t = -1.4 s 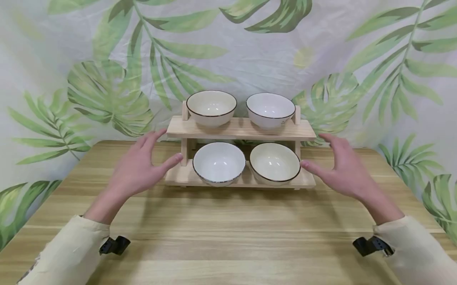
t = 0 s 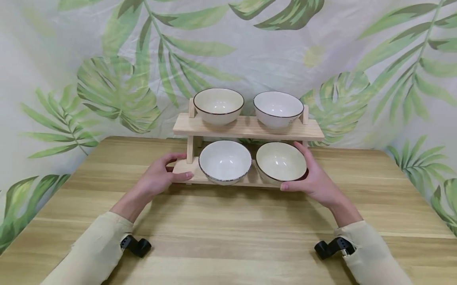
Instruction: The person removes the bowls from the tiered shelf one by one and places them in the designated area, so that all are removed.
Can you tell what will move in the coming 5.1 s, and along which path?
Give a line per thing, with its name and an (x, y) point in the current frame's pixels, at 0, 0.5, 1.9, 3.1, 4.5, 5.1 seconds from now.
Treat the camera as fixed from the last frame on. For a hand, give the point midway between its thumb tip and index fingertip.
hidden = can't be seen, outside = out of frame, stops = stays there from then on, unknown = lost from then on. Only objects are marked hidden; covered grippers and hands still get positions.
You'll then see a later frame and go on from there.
cream bowl with brown rim: (281, 163) (281, 164) (287, 170) (266, 203) (224, 218) (219, 219)
right hand: (278, 161) (277, 162) (281, 168) (264, 197) (223, 212) (219, 214)

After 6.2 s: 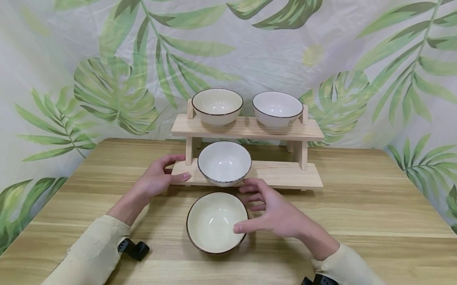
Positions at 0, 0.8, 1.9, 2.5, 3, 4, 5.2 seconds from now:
white bowl with speckled dark rim: (224, 163) (224, 163) (224, 163) (224, 162) (224, 163) (224, 163) (239, 164)
right hand: (231, 198) (244, 177) (228, 161) (224, 159) (222, 161) (222, 161) (237, 161)

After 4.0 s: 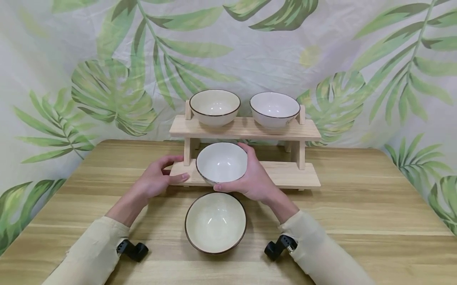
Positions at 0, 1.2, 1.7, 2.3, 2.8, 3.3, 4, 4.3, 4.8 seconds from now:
white bowl with speckled dark rim: (222, 164) (237, 164) (245, 168) (259, 178) (269, 184) (276, 193) (278, 206) (277, 210) (276, 212)
right hand: (220, 161) (234, 162) (241, 167) (255, 177) (264, 183) (271, 191) (275, 203) (275, 206) (275, 207)

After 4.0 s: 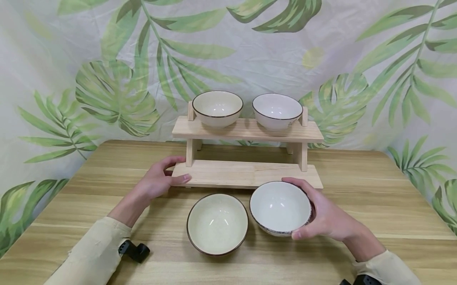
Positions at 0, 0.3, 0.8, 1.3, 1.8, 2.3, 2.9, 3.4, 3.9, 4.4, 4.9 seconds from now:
white bowl with speckled dark rim: (280, 208) (279, 212) (279, 214) (280, 216) stops
right hand: (278, 204) (277, 208) (277, 209) (279, 212) (277, 213) (276, 211) (285, 185) (293, 159) (291, 122) (276, 113) (273, 108)

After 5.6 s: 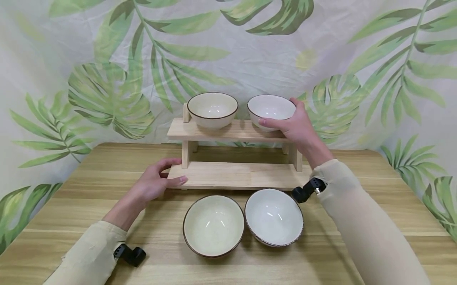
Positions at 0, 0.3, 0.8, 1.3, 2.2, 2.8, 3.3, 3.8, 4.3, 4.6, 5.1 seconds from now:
white bowl with thin brown rim: (272, 112) (272, 112) (283, 119) (293, 128) (319, 155) (333, 182) (334, 200) (333, 210) (331, 216) stops
right hand: (267, 109) (268, 109) (279, 116) (290, 126) (314, 154) (328, 181) (330, 198) (329, 206) (327, 212) stops

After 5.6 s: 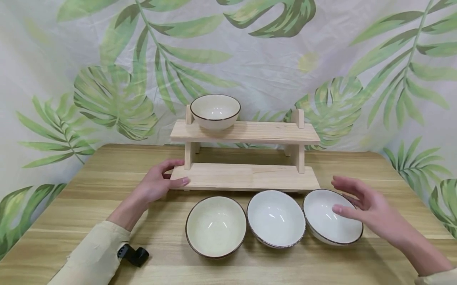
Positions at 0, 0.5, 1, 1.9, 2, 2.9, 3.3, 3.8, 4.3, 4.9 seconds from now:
cream bowl with brown rim: (215, 111) (215, 111) (215, 111) (215, 111) (215, 111) (216, 111) (216, 111) (216, 111) (231, 112) (251, 117)
right hand: (324, 191) (307, 163) (280, 141) (246, 116) (243, 115) (216, 111) (213, 108) (213, 108) (227, 109) (248, 114)

